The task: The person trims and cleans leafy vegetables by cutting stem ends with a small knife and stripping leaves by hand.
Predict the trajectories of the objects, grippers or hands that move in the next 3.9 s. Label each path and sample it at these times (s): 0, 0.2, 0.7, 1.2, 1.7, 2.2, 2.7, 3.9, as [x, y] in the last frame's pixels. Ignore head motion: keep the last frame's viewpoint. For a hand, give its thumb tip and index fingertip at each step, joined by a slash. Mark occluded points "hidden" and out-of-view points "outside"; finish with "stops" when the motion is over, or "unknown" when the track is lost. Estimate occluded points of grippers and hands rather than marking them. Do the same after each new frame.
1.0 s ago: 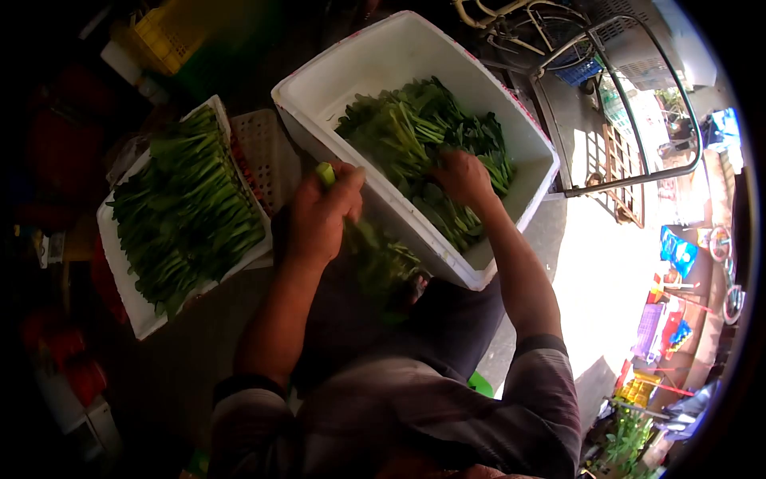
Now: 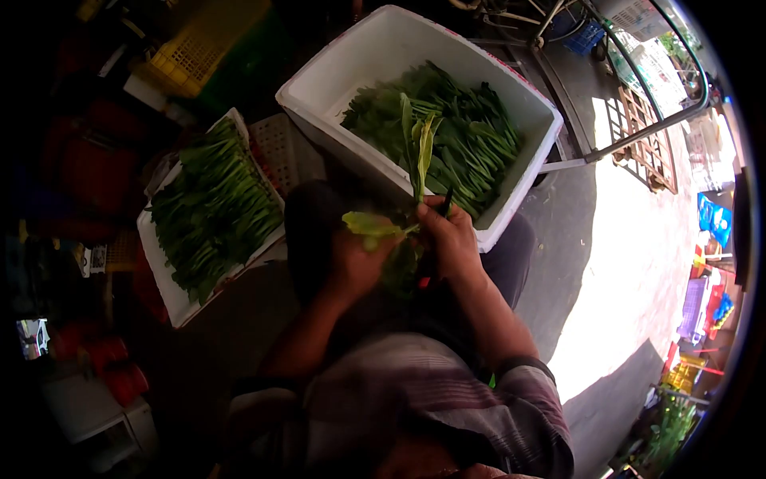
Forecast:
small dark knife: [448, 201] [452, 200] [434, 228] [431, 235] [430, 247] hidden hidden [448, 226]
bunch of thick-stemmed leafy greens: [393, 263] [402, 273] [386, 250] [388, 258] [324, 228] [373, 199] [370, 209] [391, 244]
vegetable stalk with yellowed leaves: [419, 162] [417, 160] [398, 193] [401, 205] [402, 239] hidden hidden hidden
left hand: [396, 233]/[391, 233] [414, 272]/[414, 238] [395, 220]/[392, 221] [395, 227]/[391, 234] [323, 195]/[332, 195] [389, 165]/[395, 169] [395, 171]/[401, 173] [396, 215]/[398, 220]
right hand: [420, 209]/[417, 206] [425, 207]/[420, 204] [409, 237]/[406, 230] [408, 235]/[414, 225] [431, 248]/[431, 238] [429, 116]/[437, 116] [425, 120]/[430, 114] [427, 231]/[422, 235]

